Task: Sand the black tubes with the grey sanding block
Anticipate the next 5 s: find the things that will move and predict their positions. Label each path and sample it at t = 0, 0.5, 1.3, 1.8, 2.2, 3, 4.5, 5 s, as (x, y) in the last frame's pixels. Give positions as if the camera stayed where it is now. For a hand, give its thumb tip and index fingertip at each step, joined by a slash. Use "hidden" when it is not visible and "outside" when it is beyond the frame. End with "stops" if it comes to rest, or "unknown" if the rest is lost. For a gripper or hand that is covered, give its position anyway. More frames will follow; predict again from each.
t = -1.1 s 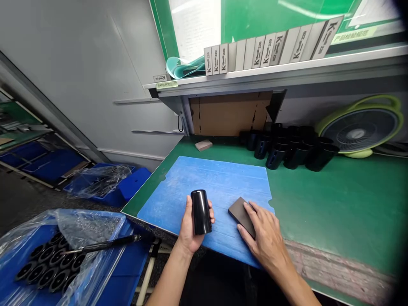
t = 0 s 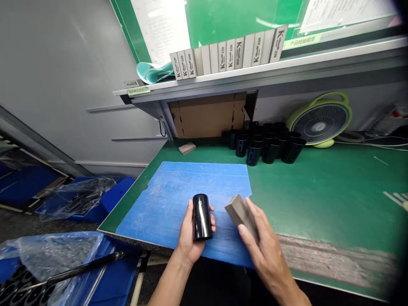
glossy black tube: (201, 217) (204, 216) (205, 222) (207, 225) (208, 221) (211, 219) (208, 225) (209, 221)
grey sanding block: (242, 218) (231, 234) (211, 176) (238, 208) (244, 210) (245, 203) (203, 217) (206, 197)
left hand: (195, 201)/(211, 203) (195, 200)/(210, 206) (197, 203)/(214, 209) (206, 205)/(221, 209) (193, 210)/(209, 205) (220, 230)/(210, 206) (217, 227)/(210, 210) (217, 227)/(209, 209)
right hand: (245, 225)/(248, 200) (229, 251)/(230, 221) (212, 193)/(208, 175) (248, 200)/(230, 197) (254, 204)/(239, 201) (245, 211)/(247, 189) (210, 227)/(203, 203) (207, 225)/(199, 201)

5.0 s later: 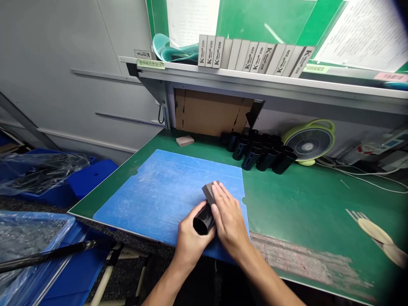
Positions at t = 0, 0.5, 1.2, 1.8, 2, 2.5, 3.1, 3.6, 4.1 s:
glossy black tube: (205, 218) (206, 217) (206, 216) (207, 214) (213, 204) (204, 216) (211, 215) (207, 216) (209, 218)
grey sanding block: (209, 194) (258, 192) (238, 207) (241, 214) (209, 221) (222, 200) (241, 187) (215, 198) (217, 201)
left hand: (214, 225)/(207, 206) (214, 223)/(205, 204) (213, 222)/(204, 202) (214, 222)/(205, 203) (207, 219)/(203, 205) (211, 223)/(203, 205) (217, 223)/(210, 207) stops
right hand: (208, 221)/(204, 196) (278, 187)/(254, 182) (256, 205)/(236, 188) (242, 214)/(242, 193) (208, 230)/(207, 203) (213, 218)/(210, 196) (245, 187)/(242, 176) (211, 219)/(209, 196) (219, 220)/(215, 196)

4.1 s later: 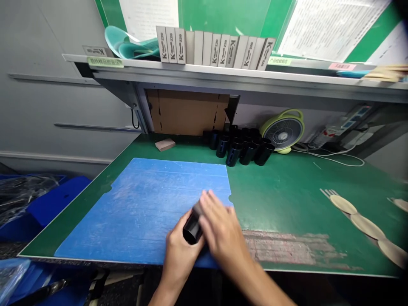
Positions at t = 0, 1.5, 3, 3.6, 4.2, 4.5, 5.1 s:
glossy black tube: (194, 226) (207, 215) (203, 220) (206, 213) (203, 224) (208, 218) (206, 226)
grey sanding block: (200, 207) (190, 242) (201, 247) (202, 237) (268, 202) (263, 219) (261, 215)
left hand: (201, 231)/(194, 211) (201, 230)/(198, 214) (199, 232)/(194, 214) (200, 233)/(193, 214) (203, 232)/(197, 214) (211, 226)/(203, 204) (210, 228)/(205, 209)
right hand: (204, 228)/(197, 203) (203, 230)/(195, 206) (212, 245)/(203, 220) (212, 243)/(204, 215) (280, 195)/(272, 183) (273, 214)/(263, 202) (256, 221)/(260, 197)

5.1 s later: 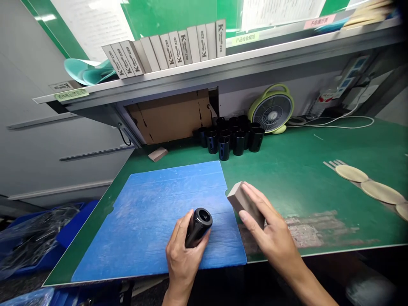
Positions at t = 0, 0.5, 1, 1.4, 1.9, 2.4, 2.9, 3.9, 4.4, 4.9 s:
glossy black tube: (198, 227) (192, 232) (186, 236) (197, 229) (200, 230) (187, 238) (186, 238) (179, 222) (185, 225) (186, 225)
grey sanding block: (245, 207) (191, 230) (191, 229) (217, 198) (208, 213) (192, 239) (190, 225) (247, 206) (210, 245) (186, 218)
left hand: (204, 228)/(194, 211) (201, 231)/(198, 218) (203, 230)/(196, 214) (204, 231)/(194, 212) (204, 230)/(197, 217) (203, 231)/(197, 219) (201, 233)/(193, 221) (172, 213)/(185, 206) (175, 212)/(192, 212) (179, 214)/(189, 207)
right hand: (241, 214)/(243, 188) (207, 244)/(189, 228) (214, 236)/(191, 228) (219, 223)/(205, 192) (205, 239)/(186, 220) (204, 241)/(183, 228) (192, 248)/(177, 216) (260, 195)/(243, 187) (207, 253)/(209, 219) (189, 239)/(188, 212)

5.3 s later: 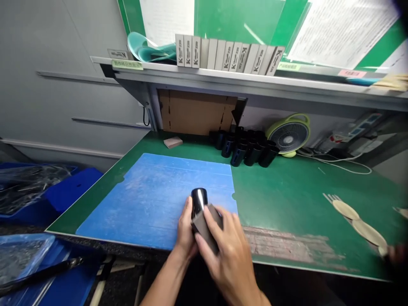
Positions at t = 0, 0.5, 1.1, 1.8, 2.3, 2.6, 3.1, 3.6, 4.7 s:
glossy black tube: (200, 204) (198, 211) (197, 204) (195, 214) (201, 209) (198, 210) (196, 216) (204, 207) hidden
grey sanding block: (207, 227) (209, 166) (208, 202) (204, 193) (233, 252) (245, 229) (207, 193) (215, 233) (196, 207)
left hand: (191, 196)/(205, 199) (193, 198)/(208, 200) (193, 198)/(201, 194) (191, 200)/(198, 193) (191, 196)/(208, 203) (190, 198)/(208, 203) (191, 200)/(198, 194) (195, 202)/(198, 195) (208, 215)/(200, 199)
right hand: (198, 224)/(200, 199) (207, 171)/(211, 162) (203, 216)/(204, 195) (203, 220)/(204, 198) (231, 259)/(230, 231) (243, 229)/(249, 203) (203, 217)/(208, 193) (206, 211)/(210, 189) (197, 223)/(203, 191)

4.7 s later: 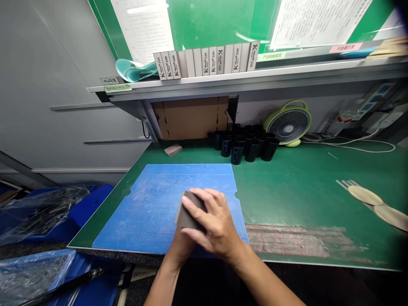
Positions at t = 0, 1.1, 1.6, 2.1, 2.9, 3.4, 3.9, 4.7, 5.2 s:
glossy black tube: hidden (202, 217) (204, 219) (206, 221) (211, 223) (211, 222) (212, 220) (202, 226) (193, 220)
grey sanding block: (191, 214) (235, 207) (196, 216) (217, 210) (225, 212) (201, 210) (224, 211) (211, 211) (248, 224)
left hand: (208, 219)/(201, 204) (209, 223)/(206, 205) (215, 223)/(213, 211) (213, 228)/(214, 208) (215, 226)/(213, 214) (212, 219)/(213, 215) (217, 224)/(216, 213) (213, 221)/(208, 212) (182, 206)/(194, 196)
right hand: (195, 229)/(195, 197) (230, 212)/(231, 190) (205, 237)/(191, 208) (215, 227)/(202, 202) (216, 226)/(204, 200) (207, 232)/(196, 204) (217, 223)/(206, 197) (214, 230)/(206, 202) (256, 207)/(242, 201)

